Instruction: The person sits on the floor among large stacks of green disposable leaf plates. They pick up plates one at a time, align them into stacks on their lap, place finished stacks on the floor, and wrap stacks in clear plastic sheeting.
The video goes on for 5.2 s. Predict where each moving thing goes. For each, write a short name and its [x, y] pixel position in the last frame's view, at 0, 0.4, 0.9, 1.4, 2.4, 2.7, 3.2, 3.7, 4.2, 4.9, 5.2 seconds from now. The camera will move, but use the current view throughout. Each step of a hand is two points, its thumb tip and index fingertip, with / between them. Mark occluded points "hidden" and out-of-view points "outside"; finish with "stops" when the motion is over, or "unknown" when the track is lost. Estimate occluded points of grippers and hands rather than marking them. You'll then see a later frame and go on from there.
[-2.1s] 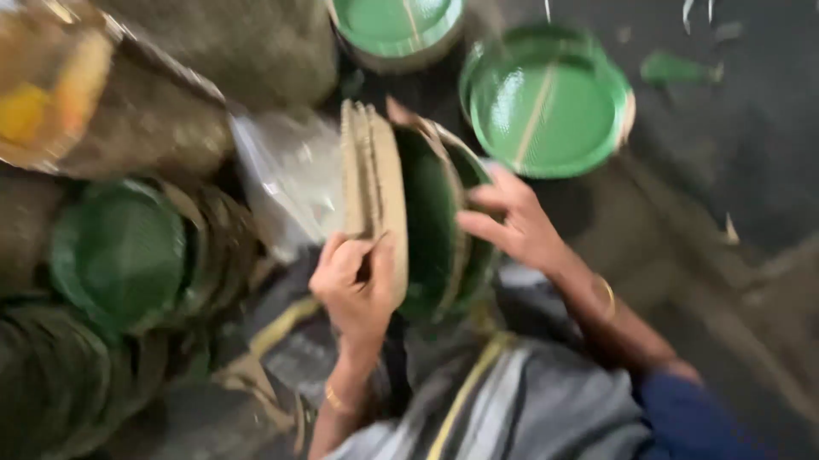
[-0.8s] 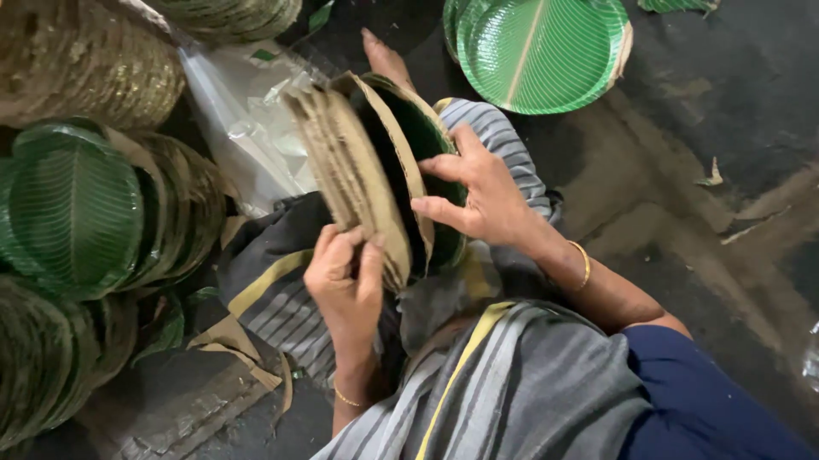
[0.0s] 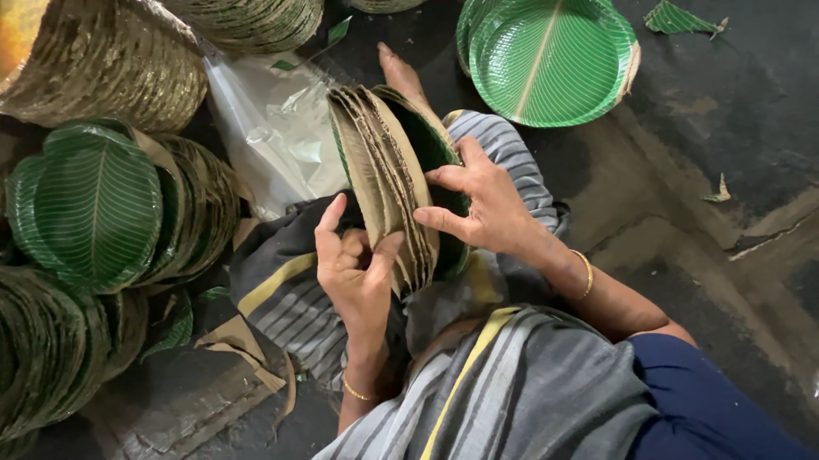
stack of green leaf plates: [397, 185] [395, 181] [393, 173] [501, 165] [484, 175] [538, 158] [547, 184] [517, 157] [506, 171] [515, 165] [516, 165]
green leaf plate: hidden hidden hidden [365, 196] [442, 175] [477, 207] [463, 106] hidden hidden hidden hidden
left hand: [393, 233]/[341, 198] [406, 236]/[361, 200] [444, 248]/[369, 194] [373, 254]/[332, 219] [479, 255]/[483, 230] [520, 263]/[541, 246] [473, 258]/[487, 238] [453, 170]/[421, 139] [446, 194]/[436, 186] [442, 156]/[434, 154] [436, 170]/[433, 167]
right hand: [419, 221]/[425, 179] [417, 221]/[424, 177] [416, 226]/[421, 182] [563, 155]/[576, 87] [502, 131]/[491, 88] [550, 161]/[554, 105] [603, 179]/[609, 112] [584, 156]/[601, 118] [547, 169]/[592, 105] [480, 204]/[477, 136] [456, 202]/[465, 134]

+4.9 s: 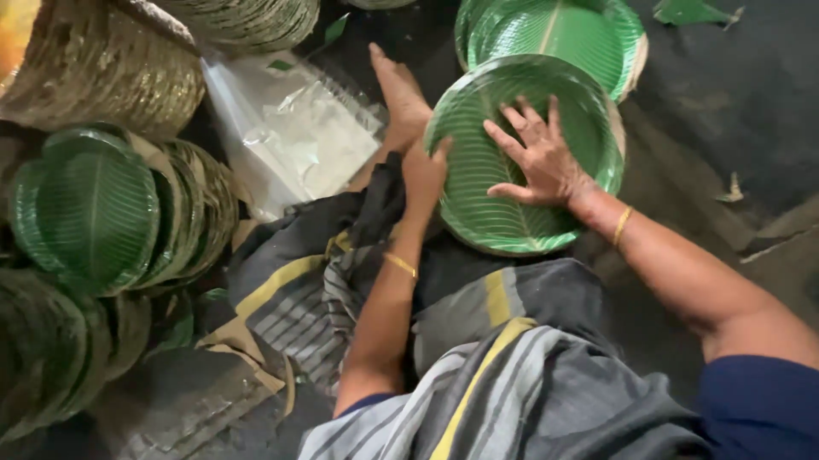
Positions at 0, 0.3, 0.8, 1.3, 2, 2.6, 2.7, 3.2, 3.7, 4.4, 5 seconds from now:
stack of green leaf plates: [525, 153] [525, 153] [526, 160] [550, 167] [469, 133] [414, 136] [415, 139] [421, 140] [428, 141] [433, 134] [435, 131]
left hand: [449, 141]/[441, 139] [443, 155]/[440, 152] [455, 149]/[442, 162] [480, 136]/[472, 142] [462, 155]/[444, 129] [416, 179]/[418, 167] [410, 180]/[414, 171] [413, 183]/[411, 187] [412, 181]/[406, 196] [436, 180]/[418, 161] [430, 178]/[427, 161]
right hand: [487, 191]/[488, 121] [463, 189]/[475, 118] [485, 212]/[470, 145] [481, 223]/[473, 155] [476, 96]/[450, 67] [390, 52]/[369, 39] [389, 54]/[368, 39] [396, 60]/[376, 39] [406, 58]/[384, 37] [413, 54]/[393, 34] [434, 27]/[403, 24]

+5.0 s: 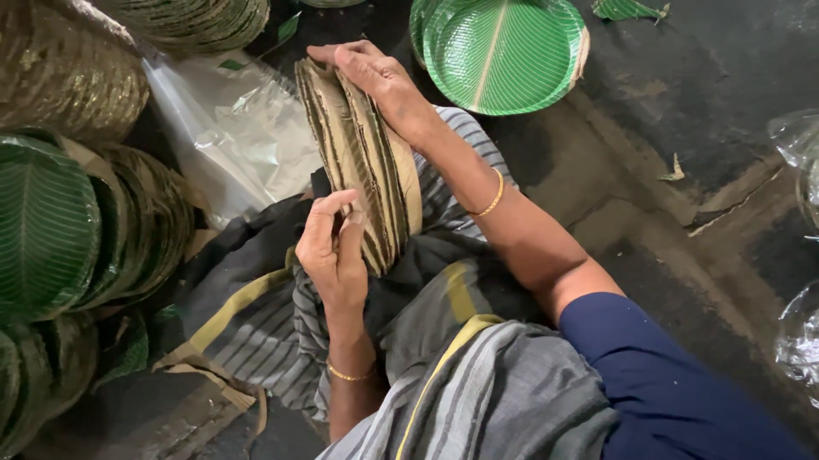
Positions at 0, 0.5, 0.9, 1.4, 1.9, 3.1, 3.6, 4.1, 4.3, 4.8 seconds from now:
stack of green leaf plates: [360, 164] [421, 139] [454, 127] [473, 157] [467, 168] [446, 165] [439, 167] [438, 166] [440, 165] [446, 165]
left hand: [359, 213]/[353, 196] [438, 219]/[420, 170] [378, 140]/[372, 148] [407, 184]/[378, 165] [400, 151]/[395, 153] [269, 158]/[269, 163] [282, 170]/[279, 160] [217, 189]/[175, 184] [212, 197]/[205, 206] [217, 192]/[217, 197]
right hand: [344, 59]/[315, 55] [470, 104]/[455, 34] [522, 119]/[525, 85] [474, 155]/[491, 89] [416, 225]/[420, 145] [405, 215]/[420, 136] stops

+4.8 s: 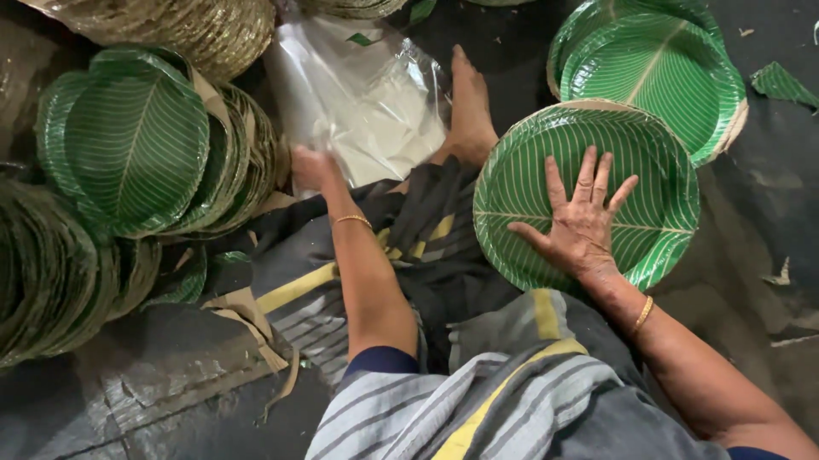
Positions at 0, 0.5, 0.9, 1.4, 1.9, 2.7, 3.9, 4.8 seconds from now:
stack of green leaf plates: [586, 201] [587, 202] [586, 205] [563, 225] stops
clear plastic bag: [358, 102] [364, 103] [364, 107] [328, 121] [336, 112] [68, 336] [362, 175] [418, 49]
left hand: [310, 147]/[308, 152] [319, 141]/[318, 136] [309, 136]/[306, 141] [322, 158]/[318, 165] [336, 160]/[334, 167] [237, 249]/[229, 249] [299, 133]/[269, 113] [316, 86]/[297, 77]
right hand: [511, 228]/[552, 157] [510, 226]/[551, 157] [518, 233]/[551, 162] [328, 186]/[331, 160] [340, 159]/[362, 156] [397, 121]/[406, 86] [389, 103]/[363, 68] [504, 44]/[512, 20]

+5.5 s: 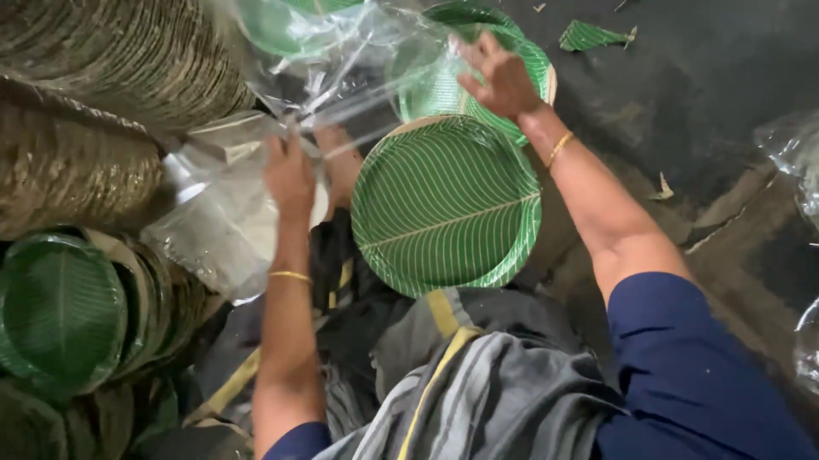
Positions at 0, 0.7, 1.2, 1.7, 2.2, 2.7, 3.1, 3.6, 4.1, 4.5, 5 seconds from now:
stack of green leaf plates: [445, 207] [445, 207] [445, 207] [458, 202] [459, 175] [409, 219] [339, 253] [318, 243] stops
clear plastic bag: [352, 70] [404, 119] [427, 148] [445, 187] [457, 180] [402, 216] [344, 261] [336, 257] stops
left hand: [295, 153]/[290, 125] [356, 200]/[360, 185] [374, 229]/[363, 228] [385, 274]/[386, 276] [359, 248]/[349, 252] [421, 335]/[430, 334] [377, 358]/[383, 367] [359, 279]/[351, 277] [352, 287]/[348, 283] [350, 287]/[349, 287] [356, 287]/[350, 280]
right hand: [457, 81]/[452, 41] [514, 130]/[498, 119] [534, 145]/[530, 143] [569, 208]/[566, 205] [598, 183]/[596, 179] [451, 164]/[437, 133] [308, 187]/[280, 162] [314, 184]/[278, 170] [335, 247]/[277, 180] [343, 244]/[280, 180] [344, 244]/[282, 181]

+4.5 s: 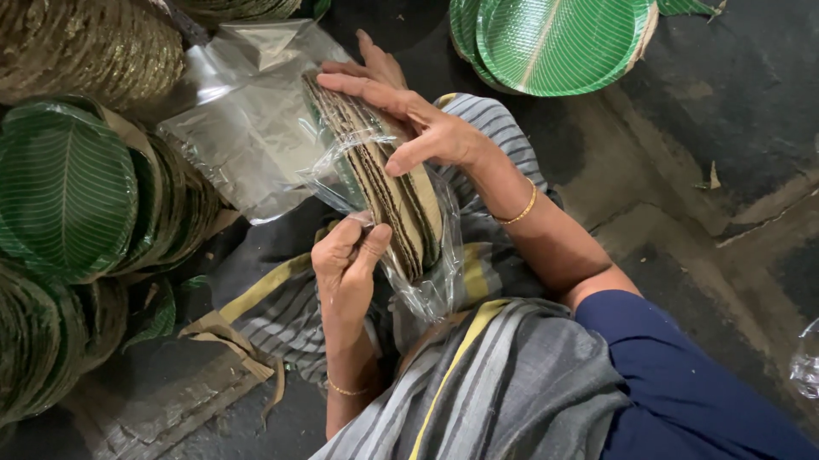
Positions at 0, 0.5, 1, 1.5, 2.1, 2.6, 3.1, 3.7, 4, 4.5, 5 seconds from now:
stack of green leaf plates: [377, 176] [377, 176] [382, 175] [379, 174] [382, 174] [383, 176] [387, 176] [384, 179] [388, 179] [483, 168] [486, 181]
clear plastic bag: [380, 192] [381, 189] [383, 187] [380, 185] [380, 184] [383, 185] [387, 185] [384, 188] [390, 189] [474, 161] [482, 179]
left hand: [386, 229]/[384, 228] [394, 229]/[388, 221] [388, 231]/[386, 217] [375, 221]/[378, 221] [353, 227]/[299, 219] [394, 222]/[390, 223] [397, 223]/[392, 220] [392, 221]/[346, 180] [398, 224]/[361, 184] [493, 276]/[507, 259] [426, 242]/[424, 208]
right hand: [392, 179]/[329, 88] [392, 180]/[331, 89] [388, 177]/[335, 87] [393, 174]/[334, 86] [400, 170]/[341, 80] [401, 170]/[340, 82] [404, 168]/[347, 81] [396, 175]/[338, 85] [400, 176]/[343, 88] [545, 150]/[545, 99] [578, 260]/[566, 252]

